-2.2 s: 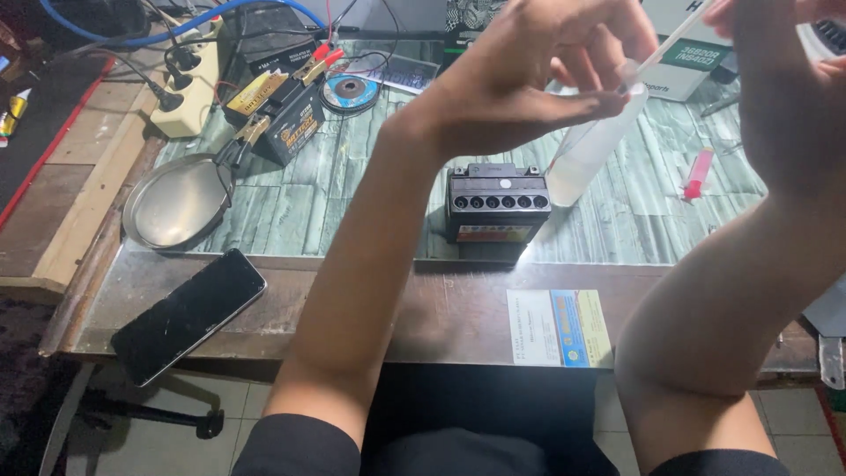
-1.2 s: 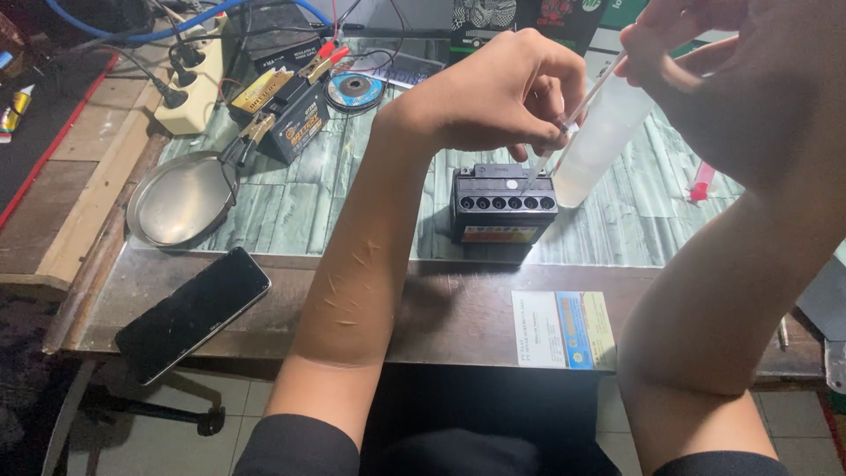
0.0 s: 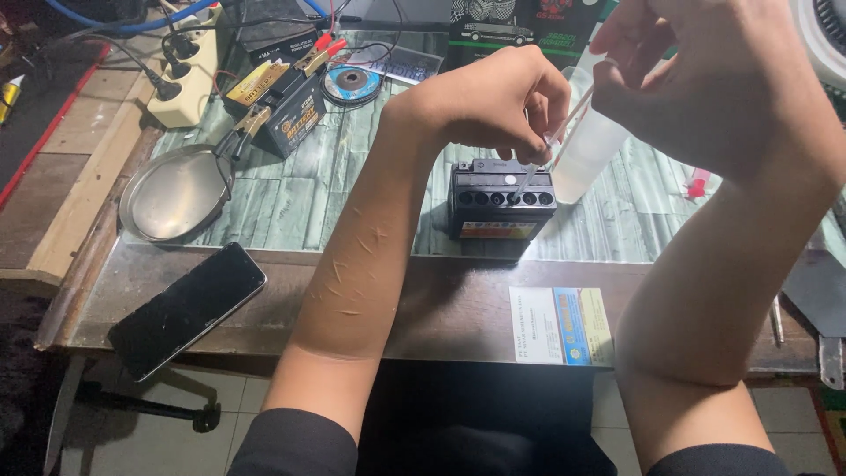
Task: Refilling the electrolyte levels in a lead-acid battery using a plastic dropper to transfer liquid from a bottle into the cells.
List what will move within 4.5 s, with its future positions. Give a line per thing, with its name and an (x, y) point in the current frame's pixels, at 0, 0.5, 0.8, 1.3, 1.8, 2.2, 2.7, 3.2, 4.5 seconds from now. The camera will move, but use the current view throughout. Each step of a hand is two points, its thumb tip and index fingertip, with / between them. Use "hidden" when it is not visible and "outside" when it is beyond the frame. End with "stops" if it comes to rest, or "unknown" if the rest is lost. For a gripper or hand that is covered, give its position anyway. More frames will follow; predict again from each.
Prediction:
thin clear plastic syringe dropper: (555, 139) (544, 147) (544, 149) (550, 138) (558, 127) (549, 137) (540, 155) (530, 165) (699, 13)
left hand: (535, 154)/(538, 146) (527, 149)/(533, 150) (524, 158)/(528, 154) (551, 157)/(548, 128) (612, 47)/(610, 99) (561, 134)/(568, 134) (555, 139)/(553, 147) (567, 141)/(555, 163) (639, 99)/(668, 14)
right hand: (622, 81)/(601, 83) (573, 106)/(577, 110) (568, 109)/(571, 119) (571, 87)/(566, 80) outside/(658, 4) (510, 47)/(540, 87) (493, 81)/(534, 112) (482, 87)/(516, 122) (712, 20)/(729, 35)

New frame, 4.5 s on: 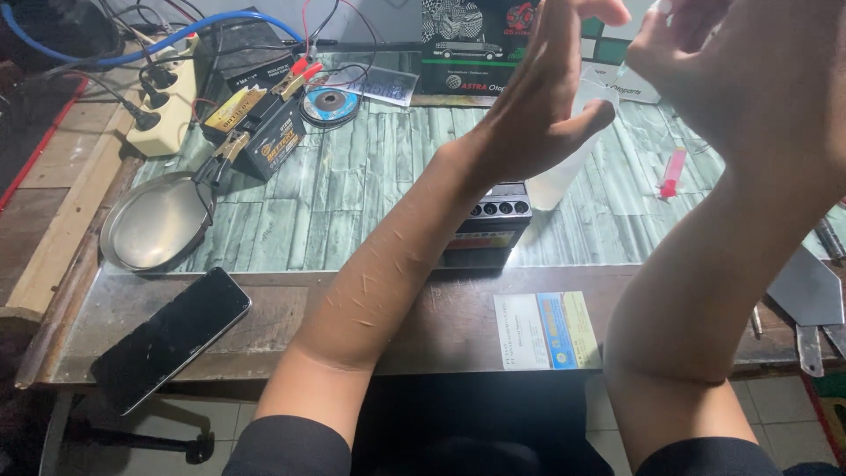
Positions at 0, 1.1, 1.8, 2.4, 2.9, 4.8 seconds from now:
thin clear plastic syringe dropper: (648, 26) (609, 96) (601, 97) (603, 87) (604, 83) (604, 61)
left hand: (598, 108)/(616, 29) (573, 138)/(611, 85) (574, 134)/(606, 84) (570, 127)/(598, 90) (566, 126)/(595, 91) (609, 64)/(595, 51)
right hand: (661, 32)/(677, 45) (614, 76)/(633, 91) (624, 78)/(635, 86) (629, 62)/(647, 73) (646, 52)/(670, 66) outside/(624, 17)

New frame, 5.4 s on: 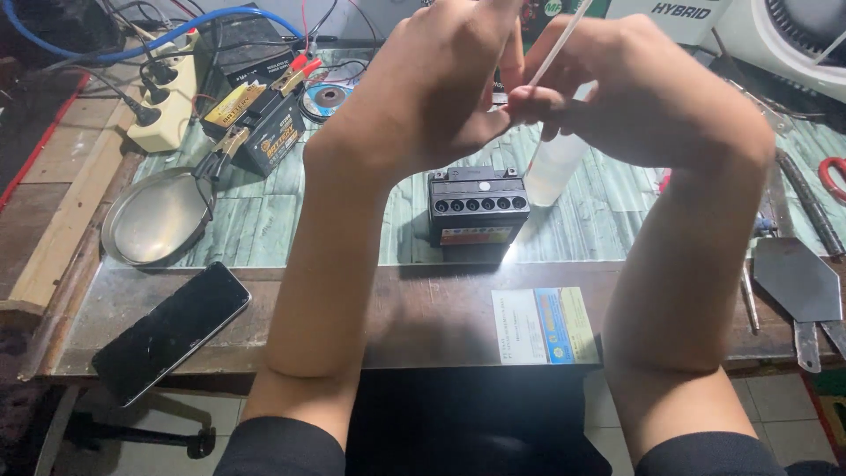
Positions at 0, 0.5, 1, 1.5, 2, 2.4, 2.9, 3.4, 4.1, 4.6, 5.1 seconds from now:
thin clear plastic syringe dropper: (531, 85) (501, 101) (478, 112) (455, 135) (448, 174) (444, 180) (449, 182) (451, 176) (449, 186) (513, 79) (527, 34)
left hand: (521, 112)/(526, 45) (483, 134)/(500, 46) (508, 52)/(449, 78) (498, 24)/(467, 42) (549, 49)/(537, 55) (568, 66)/(534, 75) (557, 66)/(526, 72) (507, 118)/(500, 120) (485, 186)/(462, 204) (549, 122)/(543, 87) (535, 5)/(541, 53)
right hand: (516, 103)/(534, 111) (481, 109)/(500, 137) (461, 117)/(490, 152) (442, 150)/(481, 165) (455, 164)/(461, 173) (472, 169)/(468, 145) (479, 178)/(459, 167) (578, 64)/(564, 74) (414, 113)/(448, 139) (528, 48)/(521, 69) (553, 64)/(579, 46)

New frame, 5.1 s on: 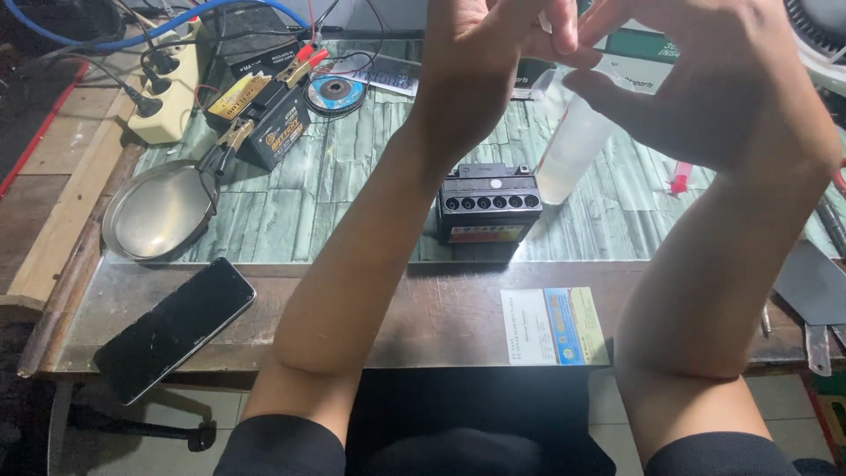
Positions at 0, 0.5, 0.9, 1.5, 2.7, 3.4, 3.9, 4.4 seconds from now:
thin clear plastic syringe dropper: (549, 26) (604, 19) (613, 56) (610, 85) (599, 85) (611, 72) (712, 16) (577, 107)
left hand: outside/(563, 47) (630, 69)/outside (610, 75)/(638, 16) (613, 112)/(631, 48) (620, 109)/(625, 46) (632, 95)/(644, 17) unknown
right hand: (568, 59)/(596, 40) (630, 26)/(640, 25) (627, 74)/(626, 78) (609, 78)/(625, 104) (615, 94)/(625, 100) (627, 103)/(643, 108) outside/(739, 39) (560, 140)/(573, 151)

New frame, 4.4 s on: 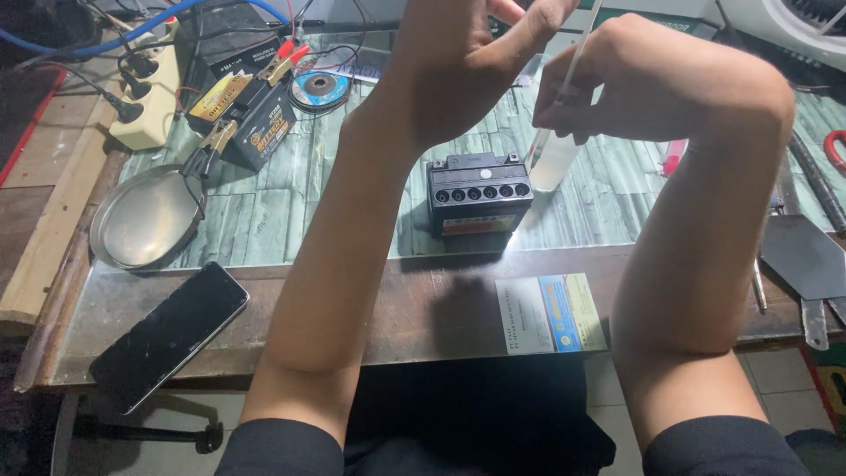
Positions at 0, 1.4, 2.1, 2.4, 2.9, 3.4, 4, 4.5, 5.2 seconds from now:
thin clear plastic syringe dropper: (563, 90) (562, 123) (547, 128) (545, 141) (539, 144) (540, 146) (532, 159) (547, 118) (621, 13)
left hand: (556, 11)/(552, 1) (581, 42)/(611, 30) (550, 16)/(621, 79) (524, 37)/(593, 114) (535, 53)/(601, 128) (528, 73)/(594, 138) (544, 95)/(575, 144) (562, 39)/(606, 0) (586, 70)/(619, 19)
right hand: (548, 126)/(561, 136) (587, 92)/(620, 45) (549, 25)/(559, 15) (492, 58)/(511, 87) (499, 68)/(524, 106) (501, 84)/(531, 117) (488, 100)/(513, 118) (561, 42)/(560, 31) outside

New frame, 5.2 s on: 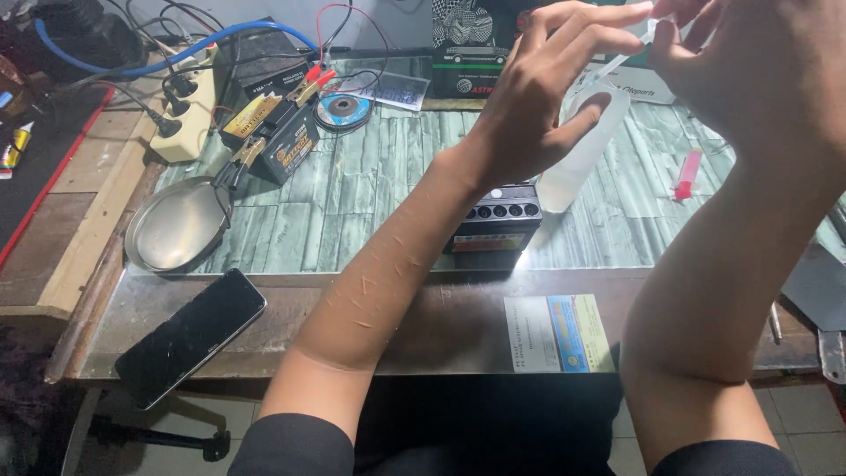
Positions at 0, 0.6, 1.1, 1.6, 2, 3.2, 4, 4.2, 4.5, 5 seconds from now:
thin clear plastic syringe dropper: (634, 45) (627, 79) (613, 101) (604, 105) (596, 108) (628, 61) (547, 30) (530, 71) (506, 94) (466, 134)
left hand: (600, 97)/(631, 52) (566, 122)/(630, 60) (571, 134)/(616, 86) (572, 138)/(604, 97) (558, 142)/(597, 103) (593, 111)/(615, 86) (556, 39)/outside (542, 75)/outside (518, 100)/outside (501, 10)/(513, 62)
right hand: (670, 21)/(674, 24) (661, 50)/(655, 57) (640, 72)/(636, 73) (612, 92)/(629, 84) (599, 94)/(636, 81) outside/(678, 23) (598, 83)/(626, 27) (526, 132)/(549, 62) (516, 140)/(506, 148) (473, 167)/(475, 166)

